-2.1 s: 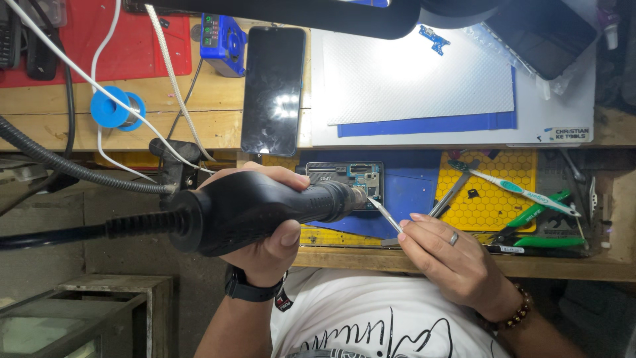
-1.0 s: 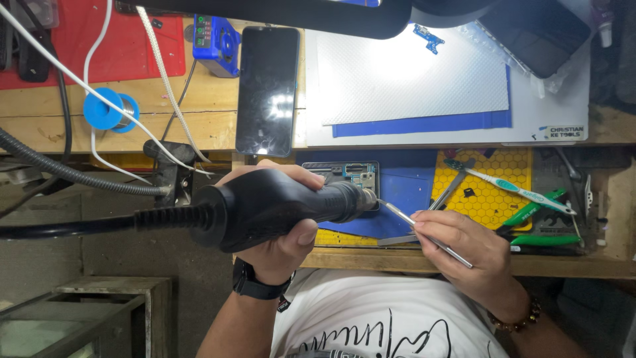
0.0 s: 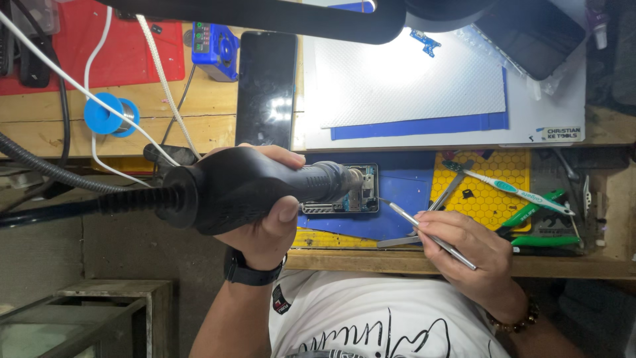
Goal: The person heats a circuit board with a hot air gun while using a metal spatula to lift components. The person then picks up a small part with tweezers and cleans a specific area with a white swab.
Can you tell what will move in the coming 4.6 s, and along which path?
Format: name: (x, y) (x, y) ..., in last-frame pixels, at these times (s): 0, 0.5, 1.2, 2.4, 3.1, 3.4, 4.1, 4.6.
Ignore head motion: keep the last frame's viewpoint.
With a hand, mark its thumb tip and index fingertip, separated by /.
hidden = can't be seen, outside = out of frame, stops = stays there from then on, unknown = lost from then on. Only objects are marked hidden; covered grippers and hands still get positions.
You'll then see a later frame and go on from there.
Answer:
black hot air gun: (258, 187) (273, 210) (284, 184) (265, 211) (255, 213) (256, 211) stops
thin metal spatula: (429, 234) (429, 233) (433, 235) (428, 234) (410, 242) (383, 247) (368, 240) (360, 234)
left hand: (298, 204)/(243, 154) (312, 229)/(250, 174) (328, 203)/(266, 149) (311, 229)/(254, 169) (299, 232)/(258, 177) (297, 233)/(240, 171) (296, 228)/(249, 169) (300, 229)/(262, 179)
right hand: (421, 232)/(425, 222) (422, 233)/(426, 222) (424, 232)/(428, 222) (419, 233)/(422, 221) (395, 241)/(402, 226) (373, 246)/(380, 234) (364, 252)/(366, 240) (369, 259)/(361, 243)

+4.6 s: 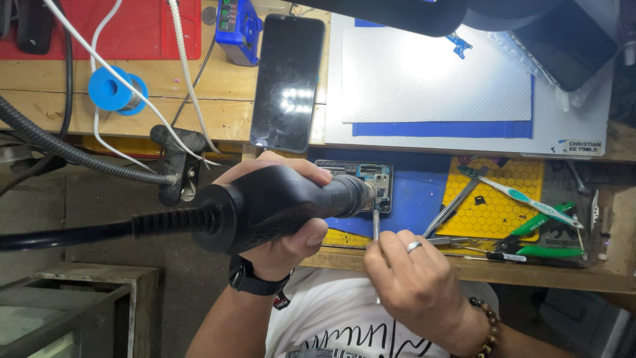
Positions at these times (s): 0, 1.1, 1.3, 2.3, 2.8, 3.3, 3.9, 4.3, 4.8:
thin metal spatula: (376, 237) (368, 220) (371, 220) (372, 232) (393, 248) (424, 238) (439, 220) (440, 220) (436, 225)
left hand: (332, 230)/(289, 173) (330, 224)/(280, 165) (329, 222)/(282, 161) (330, 221)/(283, 165) (326, 226)/(285, 166) (324, 231)/(283, 168) (329, 230)/(288, 172) (331, 228)/(293, 175) (331, 229)/(289, 170)
right hand: (383, 263)/(377, 246) (359, 254)/(363, 253) (363, 256)/(366, 253) (379, 260)/(376, 254) (382, 250)/(392, 244) (417, 241)/(420, 228) (434, 226)/(432, 216) (435, 225)/(433, 215) (430, 232)/(429, 221)

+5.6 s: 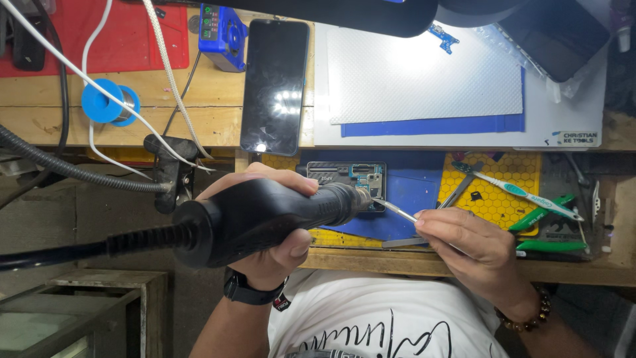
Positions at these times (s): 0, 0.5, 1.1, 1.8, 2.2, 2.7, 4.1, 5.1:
black hot air gun: (270, 213) (269, 214) (269, 215) (272, 215) (287, 213) (281, 212) stops
thin metal spatula: (417, 223) (410, 224) (408, 229) (413, 235) (435, 235) (431, 234) (430, 231) (420, 227)
left hand: (313, 234)/(271, 180) (311, 234)/(272, 181) (311, 236)/(269, 180) (312, 237)/(268, 179) (332, 237)/(288, 175) (321, 234)/(275, 171) (321, 236)/(274, 171) (321, 235)/(269, 172)
right hand: (424, 235)/(419, 222) (425, 242)/(419, 226) (421, 250)/(412, 232) (427, 257)/(412, 235) (435, 245)/(435, 227) (430, 245)/(427, 227) stops

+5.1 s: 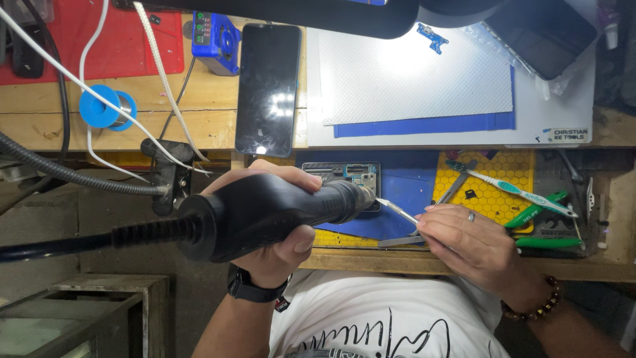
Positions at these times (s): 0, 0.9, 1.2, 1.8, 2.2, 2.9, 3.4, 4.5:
black hot air gun: (275, 209) (281, 204) (278, 206) (275, 208) (270, 210) stops
thin metal spatula: (416, 224) (415, 225) (414, 227) (418, 229) (409, 228) (403, 228) (405, 224) (399, 227)
left hand: (314, 232)/(263, 172) (324, 230)/(262, 166) (321, 231)/(252, 168) (316, 233)/(251, 166) (311, 234)/(249, 167) (308, 234)/(257, 170) (307, 235)/(259, 174) (309, 234)/(251, 173)
right hand: (424, 240)/(423, 222) (429, 246)/(422, 227) (429, 247)/(421, 228) (425, 249)/(427, 233) (420, 247)/(419, 229) (413, 247)/(411, 231) (414, 246)/(411, 225) (412, 245)/(406, 232)

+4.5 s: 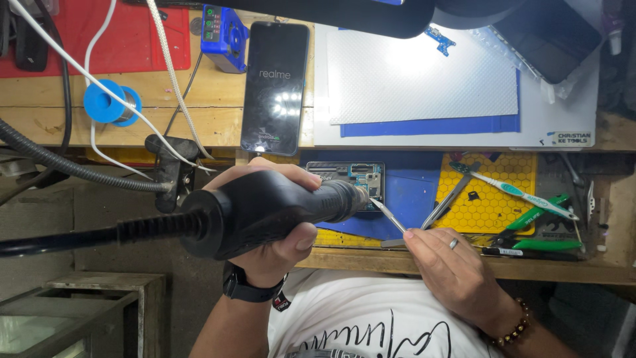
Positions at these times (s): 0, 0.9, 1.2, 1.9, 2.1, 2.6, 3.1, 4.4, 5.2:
black hot air gun: (274, 207) (264, 204) (261, 209) (262, 210) (263, 210) (267, 209) stops
left hand: (318, 231)/(260, 169) (305, 224)/(248, 173) (296, 227)/(238, 172) (292, 226)/(239, 180) (296, 224)/(238, 178) (300, 225)/(245, 178) (300, 224)/(251, 180) (296, 222)/(246, 177) (305, 216)/(254, 176)

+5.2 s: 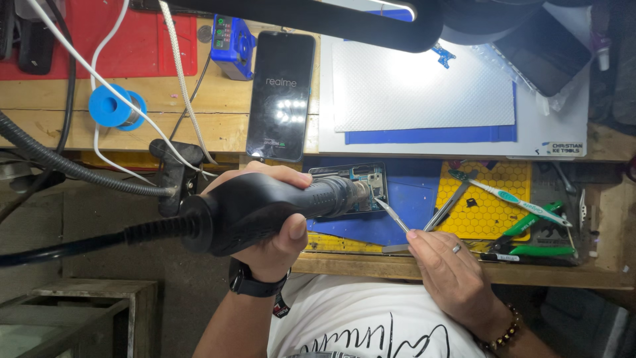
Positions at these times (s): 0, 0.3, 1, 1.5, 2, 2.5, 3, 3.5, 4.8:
black hot air gun: (275, 205) (276, 204) (272, 202) (271, 201) (259, 202) (114, 213) (129, 216) (162, 214) (252, 216)
thin metal spatula: (405, 230) (405, 230) (406, 230) (447, 225) (418, 268) (289, 213) (328, 232) (375, 255) (500, 252)
circuit board in black holder: (348, 190) (348, 190) (348, 190) (348, 190) (348, 190) (347, 186) (348, 191) (373, 194) (371, 191)
left hand: (311, 214)/(261, 176) (313, 210)/(261, 175) (305, 217)/(250, 174) (302, 215)/(244, 171) (289, 213)/(232, 170) (9, 252)/(9, 188) (44, 256)/(61, 182) (157, 244)/(141, 170) (290, 231)/(250, 181)
right hand: (407, 250)/(411, 232) (408, 249)/(412, 233) (408, 251)/(413, 233) (450, 241)/(443, 216) (402, 262)/(409, 250) (315, 211)/(311, 189) (330, 241)/(313, 219) (389, 249)/(364, 224) (486, 239)/(460, 229)

